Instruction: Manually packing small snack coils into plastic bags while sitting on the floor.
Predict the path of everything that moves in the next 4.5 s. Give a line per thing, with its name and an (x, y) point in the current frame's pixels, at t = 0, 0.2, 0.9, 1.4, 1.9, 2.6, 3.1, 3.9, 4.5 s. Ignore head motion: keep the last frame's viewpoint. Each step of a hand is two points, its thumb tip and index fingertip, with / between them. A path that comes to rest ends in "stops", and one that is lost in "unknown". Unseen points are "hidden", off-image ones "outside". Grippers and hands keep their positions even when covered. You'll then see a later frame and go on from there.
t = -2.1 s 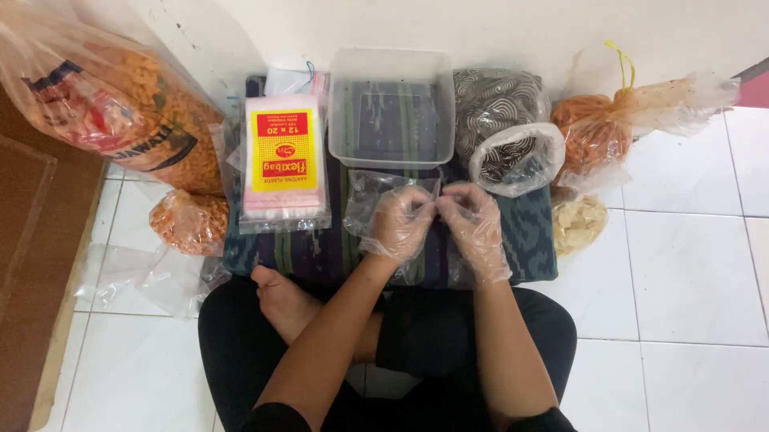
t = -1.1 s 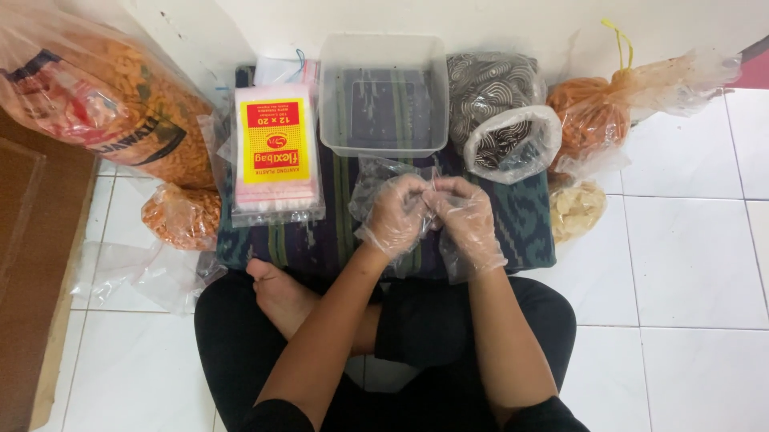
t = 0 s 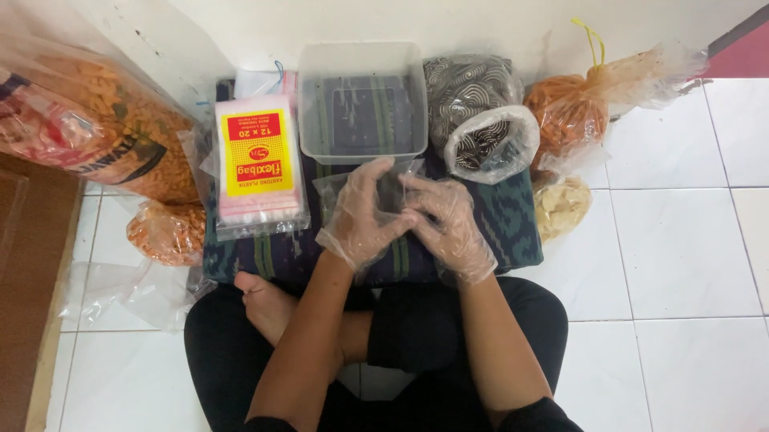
small clear zip bag: (382, 194) (384, 196) (392, 197) (416, 188) (418, 188) (413, 186) stops
left hand: (417, 218)/(390, 162) (413, 230)/(397, 162) (416, 227)/(399, 163) (437, 211)/(416, 157) (436, 215)/(414, 158) (434, 212)/(407, 153) (431, 214)/(407, 156) (434, 214)/(407, 157) (431, 200)/(393, 152)
right hand: (401, 212)/(404, 214) (398, 204)/(398, 208) (393, 209)/(397, 222) (481, 163)/(485, 149) (465, 158)/(468, 153) (482, 176)/(490, 173) (482, 170)/(485, 161) (494, 164)/(494, 169) (489, 164)/(484, 158)

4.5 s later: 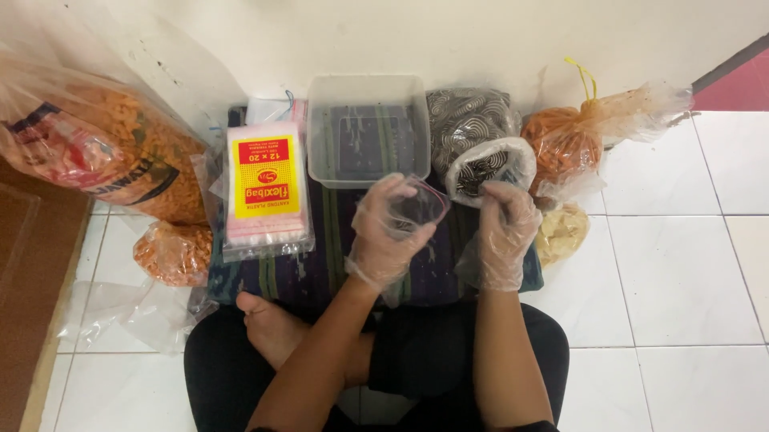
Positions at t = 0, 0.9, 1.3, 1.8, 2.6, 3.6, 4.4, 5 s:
small clear zip bag: (413, 206) (426, 218) (425, 220) (426, 216) (421, 212) stops
left hand: (434, 224)/(398, 177) (435, 233)/(424, 189) (439, 235)/(425, 190) (435, 234)/(421, 191) (434, 226)/(417, 187) stops
right hand: (489, 189)/(484, 183) (472, 182)/(478, 173) (472, 181)/(475, 177) (473, 187)/(482, 181) (482, 199)/(491, 198) (460, 188)/(468, 174) (459, 186)/(466, 185) (460, 190)/(468, 189)

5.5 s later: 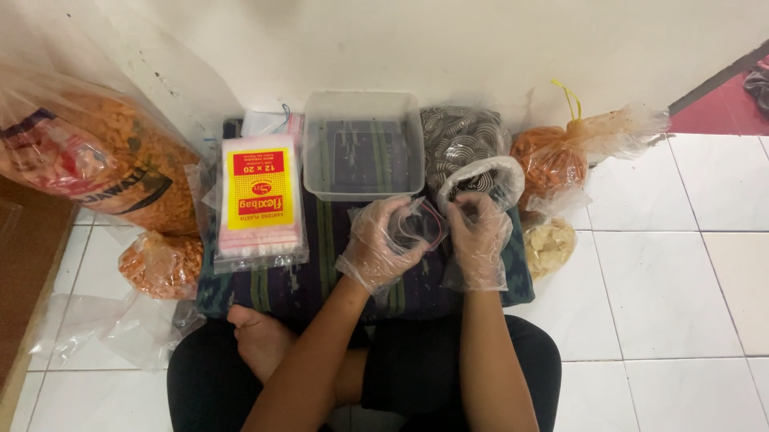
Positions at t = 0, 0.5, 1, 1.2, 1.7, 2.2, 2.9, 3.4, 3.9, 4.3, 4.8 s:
small clear zip bag: (413, 226) (415, 225) (415, 226) (412, 223) (417, 223) (416, 224) (415, 227) (411, 225) (417, 197) (427, 226) (443, 239)
striped snack coil: hidden hidden (443, 219) (444, 226) (448, 245) (451, 231) (442, 227) (418, 226) (421, 239) (422, 249) (424, 260)
left hand: (426, 243)/(409, 198) (426, 242)/(410, 200) (425, 243)/(409, 201) (426, 243)/(410, 199) (429, 242)/(412, 200) (428, 245)/(409, 203) (429, 245)/(413, 205) (426, 243)/(415, 200) (445, 215)/(416, 160) (437, 244)/(429, 197) (392, 234)/(398, 238)
right hand: (449, 204)/(457, 200) (456, 199)/(456, 199) (451, 212)/(455, 216) (429, 220)/(431, 212) (463, 211)/(469, 210) (433, 236)/(446, 231) (440, 220)/(443, 222) (429, 227)/(423, 219) (469, 225)/(490, 195) (420, 243)/(429, 241) (471, 222)/(478, 227)

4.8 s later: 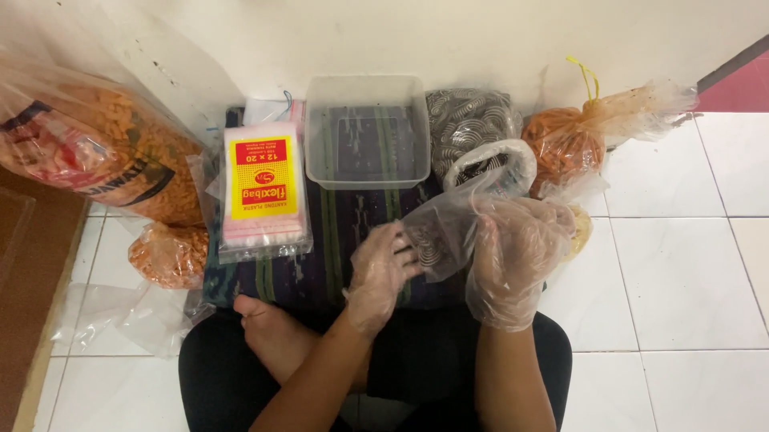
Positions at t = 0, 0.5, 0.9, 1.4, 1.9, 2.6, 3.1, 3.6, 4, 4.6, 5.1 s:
small clear zip bag: (447, 228) (417, 224) (419, 223) (423, 214) (395, 198) (412, 218) (412, 221) (420, 222) (407, 229) (398, 211) (434, 230)
striped snack coil: (425, 251) (393, 237) (397, 241) (388, 224) (363, 219) (375, 228) (375, 232) (376, 232) (379, 232) hidden hidden
striped snack coil: hidden hidden hidden hidden hidden (480, 176) (473, 185) (478, 214) (414, 225) (380, 224) (381, 224)
left hand: (395, 223)/(402, 227) (381, 197)/(400, 214) (389, 214)/(403, 217) (367, 239)/(392, 188) (353, 189)/(355, 193) (382, 221)/(378, 198) (401, 231)/(366, 198) (398, 234)/(365, 197) (393, 235)/(366, 199) (380, 232)/(368, 200) (419, 248)/(385, 198)
right hand: (473, 211)/(482, 215) (428, 218)/(437, 223) (421, 222)/(428, 223) (526, 198)/(517, 187) (456, 192)/(466, 175) (472, 180)/(477, 180) (494, 187)/(502, 179) (486, 212)/(513, 208) (417, 230)/(430, 230) (412, 244)/(420, 238) (447, 220)/(448, 220)

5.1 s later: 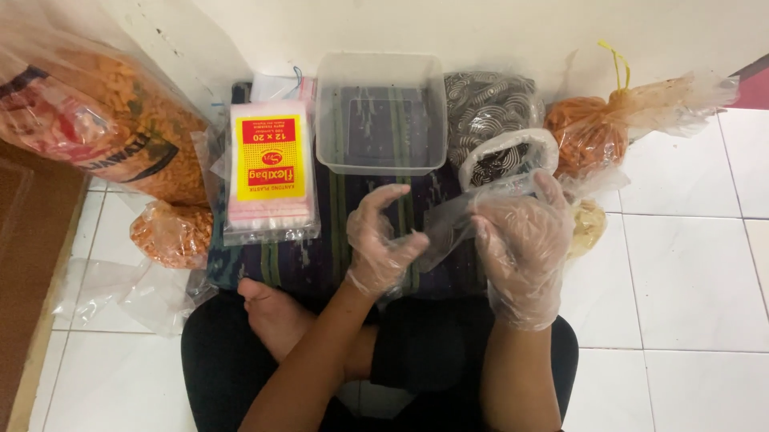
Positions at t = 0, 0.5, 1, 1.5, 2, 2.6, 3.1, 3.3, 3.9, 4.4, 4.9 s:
small clear zip bag: (457, 222) (430, 221) (431, 204) (437, 213) (438, 217) (444, 217) (437, 211) (436, 210) (442, 210) (440, 212) (439, 215)
striped snack coil: (394, 212) (396, 213) (398, 213) (404, 217) (406, 222) (408, 220) (405, 215) (404, 215) (407, 213) (402, 216) (401, 216)
left hand: (437, 240)/(401, 186) (445, 244)/(422, 179) (408, 220)/(406, 193) (418, 228)/(412, 197) (415, 234)/(414, 201) (423, 236)/(421, 198) (423, 229)/(415, 196) stops
right hand: (471, 212)/(471, 212) (435, 251)/(430, 240) (521, 193)/(523, 174) (480, 186)/(483, 167) (472, 181)/(475, 169) (471, 174)/(474, 168) (481, 181)/(494, 175) (480, 186)/(492, 176) (491, 193)/(505, 167) (494, 195)/(500, 176) (494, 197)/(497, 184)

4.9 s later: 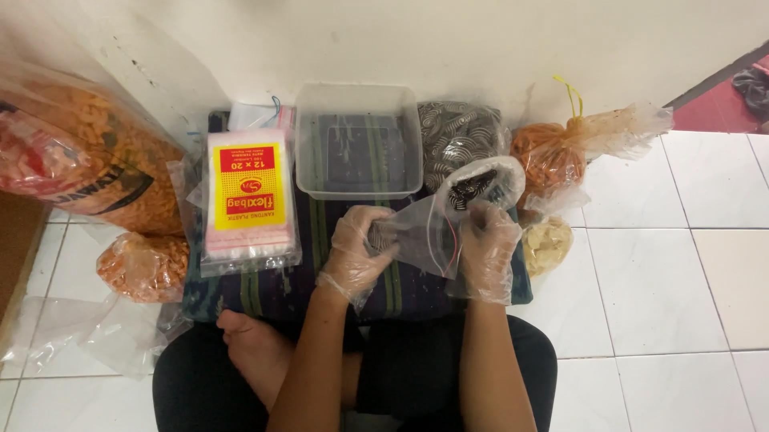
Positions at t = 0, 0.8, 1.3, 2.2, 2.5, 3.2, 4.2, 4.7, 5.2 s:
small clear zip bag: (416, 235) (400, 227) (405, 230) (410, 230) (411, 233) (415, 232) (419, 204) (414, 207) (425, 231)
striped snack coil: hidden hidden (488, 206) (483, 205) (442, 230) (397, 239) (388, 235) (379, 234) (391, 247)
left hand: (398, 246)/(390, 216) (395, 239)/(383, 211) (393, 244)/(382, 212) (395, 243)/(382, 214) (395, 244)/(386, 215) (411, 260)/(401, 208) (367, 213)/(380, 208) (355, 211)/(375, 206) (371, 228)/(384, 214)
right hand: (467, 216)/(469, 204) (461, 192)/(464, 186) (472, 197)/(476, 198) (485, 205)/(494, 205) (443, 236)/(444, 237) (439, 258)/(437, 246) (480, 214)/(499, 205) (460, 219)/(468, 216) (463, 232)/(473, 225)

